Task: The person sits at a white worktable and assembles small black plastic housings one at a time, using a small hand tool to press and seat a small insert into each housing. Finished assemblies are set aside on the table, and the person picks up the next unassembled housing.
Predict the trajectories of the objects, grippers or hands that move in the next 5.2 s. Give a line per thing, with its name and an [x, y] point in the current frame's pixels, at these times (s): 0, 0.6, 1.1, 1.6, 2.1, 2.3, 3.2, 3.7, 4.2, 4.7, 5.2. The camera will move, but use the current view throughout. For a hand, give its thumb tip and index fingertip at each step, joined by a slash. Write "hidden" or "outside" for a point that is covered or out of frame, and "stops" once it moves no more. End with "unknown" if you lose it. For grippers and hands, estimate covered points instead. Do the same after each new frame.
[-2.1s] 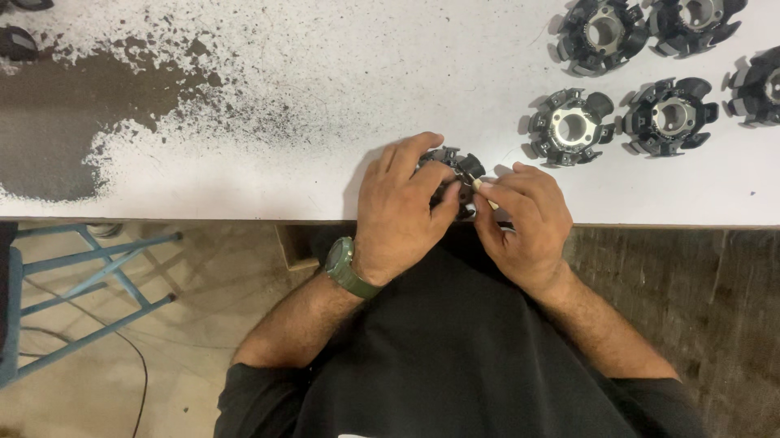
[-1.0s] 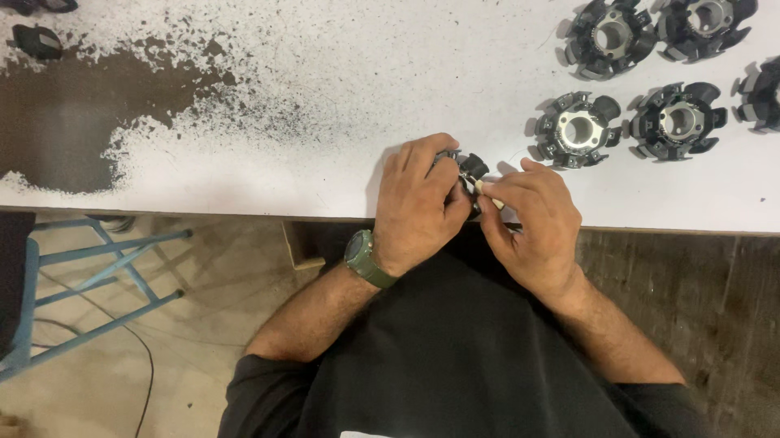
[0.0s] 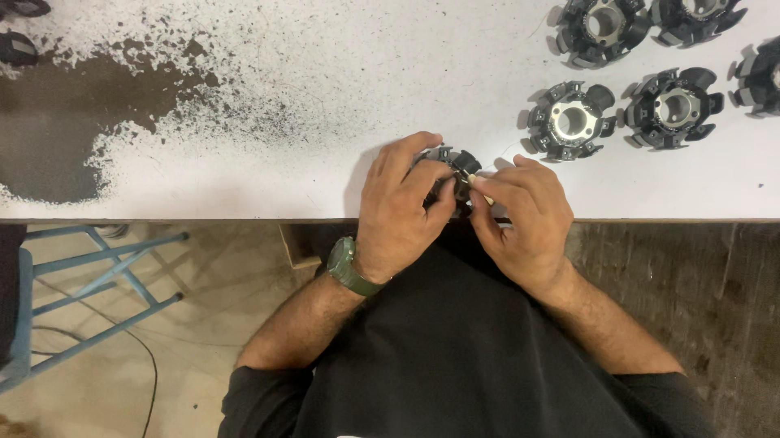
small blade tool with cream handle: [479, 186] [488, 191] [486, 192] [479, 185] [487, 186] [477, 191] [494, 176] [497, 181] [482, 187] [467, 185] [637, 190]
black spoked housing with metal hub: [447, 183] [444, 185] [447, 184] [450, 182] [454, 184] [454, 183] [447, 185] [448, 188] [451, 188] [458, 190] [465, 172]
left hand: [450, 185]/[445, 171] [452, 183]/[443, 175] [445, 184]/[437, 176] [449, 184]/[440, 177] [448, 186]/[444, 175] [446, 186]/[445, 173] [447, 172]/[448, 154] [441, 173]/[442, 156] [433, 181]/[437, 163] [437, 191]/[439, 172] [489, 209]/[490, 120]
right hand: [471, 189]/[480, 180] [475, 193]/[483, 183] [477, 198]/[488, 188] [473, 189]/[484, 180] [482, 191]/[490, 180] [477, 195]/[486, 186] [480, 175]/[492, 165] [472, 179]/[483, 171] [467, 185]/[477, 182] [465, 186]/[469, 185] [592, 179]/[610, 172]

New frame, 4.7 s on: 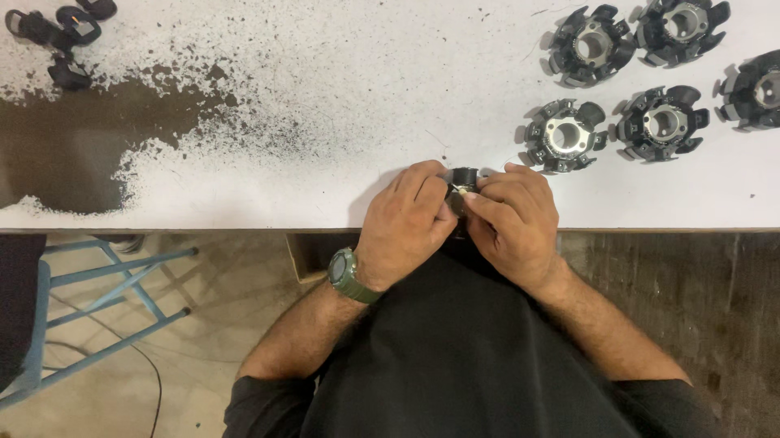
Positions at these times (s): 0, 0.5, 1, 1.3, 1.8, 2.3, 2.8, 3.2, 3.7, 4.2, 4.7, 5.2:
small blade tool with cream handle: [466, 192] [630, 199] [664, 187] [664, 187] [664, 187] [664, 187] [654, 184] [647, 174] outside [421, 193] [472, 178] [579, 165]
black spoked housing with metal hub: [459, 202] [466, 185] [522, 123] [552, 32] [539, 49] [718, 48] hidden hidden hidden hidden hidden hidden
black spoked housing with metal hub: [663, 123] [663, 123] [713, 109] [743, 85] [673, 1] outside hidden hidden hidden hidden hidden hidden
bunch of small black plastic caps: [63, 33] [63, 33] [63, 33] [63, 33] [63, 33] [63, 33] [63, 33] [63, 33] [63, 33] outside outside outside
black spoked housing with metal hub: hidden hidden hidden hidden hidden hidden outside outside outside outside outside [6, 143]
left hand: [440, 203]/[441, 186] [491, 221]/[489, 136] [536, 164]/[561, 69] [564, 82]/outside [543, 105]/outside [660, 113]/[763, 28] [433, 234]/[451, 194] [343, 200]/[324, 167] [323, 133]/[289, 82] outside outside [11, 10]/outside
right hand: [467, 198]/[470, 197] [591, 192]/[607, 185] [619, 133]/[661, 120] [646, 109]/[701, 87] [596, 47]/[641, 12] outside [614, 203]/[634, 192] [633, 172]/[663, 172] outside [460, 199]/[466, 195] [496, 171]/[508, 168] [573, 168]/[579, 164]

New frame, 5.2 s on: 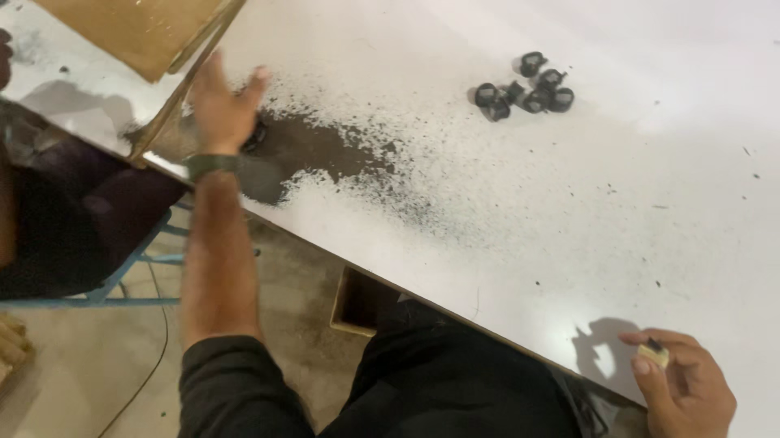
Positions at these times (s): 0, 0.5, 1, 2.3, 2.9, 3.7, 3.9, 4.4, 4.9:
small blade tool with cream handle: [653, 353] [603, 339] [599, 337] [539, 318] [548, 316] [558, 316] [557, 315] [542, 318] [531, 309]
black spoked housing with metal hub: [241, 131] [378, 209] [507, 297] [506, 306] [513, 310] [509, 308] [509, 310] [512, 313] [515, 318]
left hand: [284, 58]/[234, 33] [382, 247]/[384, 164] [503, 350]/[531, 263] [499, 308]/[503, 300] [506, 311]/[508, 302] [496, 299]/[503, 288] [496, 312]/[507, 299] [501, 300]/[504, 289] [495, 310]/[502, 297]
right hand: [639, 353]/[647, 353] [592, 347]/[610, 344] [566, 345]/[597, 341] [520, 328]/[530, 320] [531, 332]/[544, 323] [535, 320]/[547, 311] [531, 315]/[544, 307] [519, 323]/[531, 316] [519, 321]/[529, 317]

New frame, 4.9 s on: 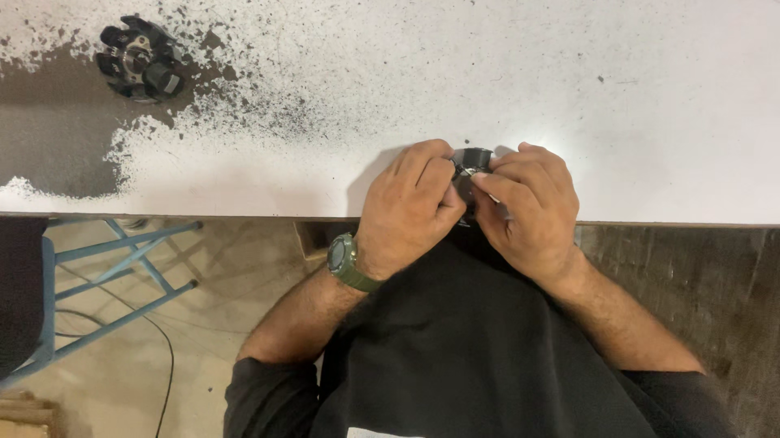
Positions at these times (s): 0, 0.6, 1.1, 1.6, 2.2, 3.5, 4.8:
small blade tool with cream handle: [475, 178] [646, 116] [588, 146] [545, 163] [499, 172] [495, 194] [502, 192]
black spoked housing with metal hub: [468, 185] [721, 63] stops
black spoked housing with metal hub: [139, 60] [151, 65] [193, 93] [340, 161] [462, 180] [466, 180] [470, 181]
left hand: [447, 183]/[448, 167] [240, 92]/[90, 23] [232, 127]/[187, 25] [384, 202]/[343, 104] [477, 198]/[452, 163] [461, 187]/[463, 178] [476, 187]/[469, 172]
right hand: [475, 182]/[482, 177] [643, 138]/[654, 130] [586, 148]/[605, 144] [545, 167]/[560, 156] [497, 178]/[507, 163] [487, 198]/[496, 185] [492, 195]/[503, 185]

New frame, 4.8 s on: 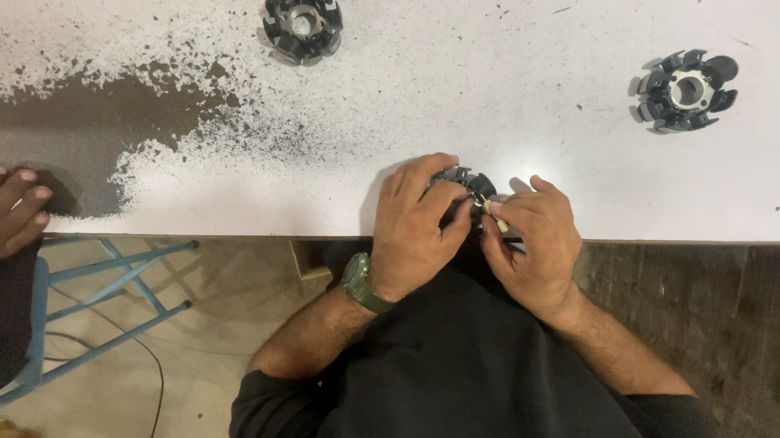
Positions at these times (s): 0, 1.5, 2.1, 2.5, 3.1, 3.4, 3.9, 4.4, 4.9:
left hand: [468, 207]/[461, 193] [459, 205]/[455, 198] [458, 214]/[449, 201] [455, 209]/[451, 194] [447, 203]/[447, 200] [447, 212]/[450, 201] [448, 217]/[449, 208] [455, 206]/[446, 198] [456, 209]/[449, 200]

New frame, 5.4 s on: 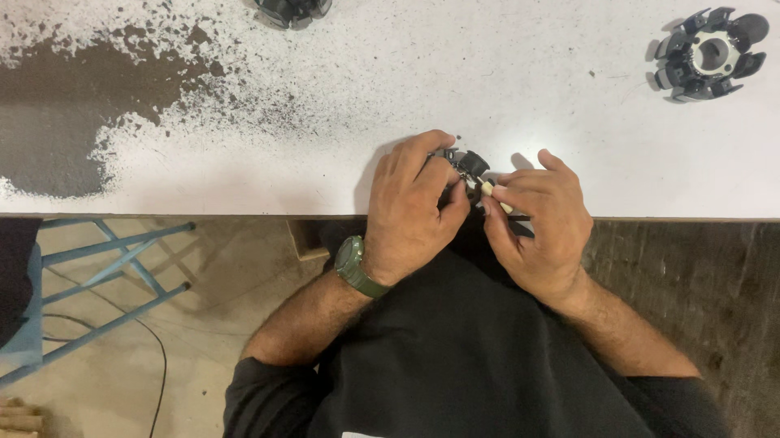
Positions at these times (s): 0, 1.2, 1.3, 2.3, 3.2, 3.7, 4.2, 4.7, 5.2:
small blade tool with cream handle: [494, 192] [498, 189] [497, 177] [482, 167] [474, 189] [468, 182] [635, 139] [564, 166] [467, 143]
black spoked housing with metal hub: [457, 183] [459, 188] [458, 188] [466, 192] [463, 195] [471, 188] [638, 109] stops
black spoked housing with metal hub: [292, 4] [292, 4] [292, 4] [292, 4] [292, 4] [292, 4] [329, 27] [441, 168] [438, 167]
left hand: [458, 186]/[449, 179] [447, 184]/[437, 157] [449, 182]/[447, 154] [446, 191]/[449, 177] [437, 183]/[436, 172] [442, 188]/[441, 178] [355, 76]/outside [460, 200]/[439, 85] [423, 140]/[409, 131]
right hand: [487, 197]/[497, 189] [490, 190]/[501, 185] [489, 180]/[503, 174] [473, 173]/[487, 164] [469, 193]/[483, 192] [470, 185]/[482, 189] [633, 139]/[650, 140] [562, 168]/[581, 158] [455, 146]/[464, 129]

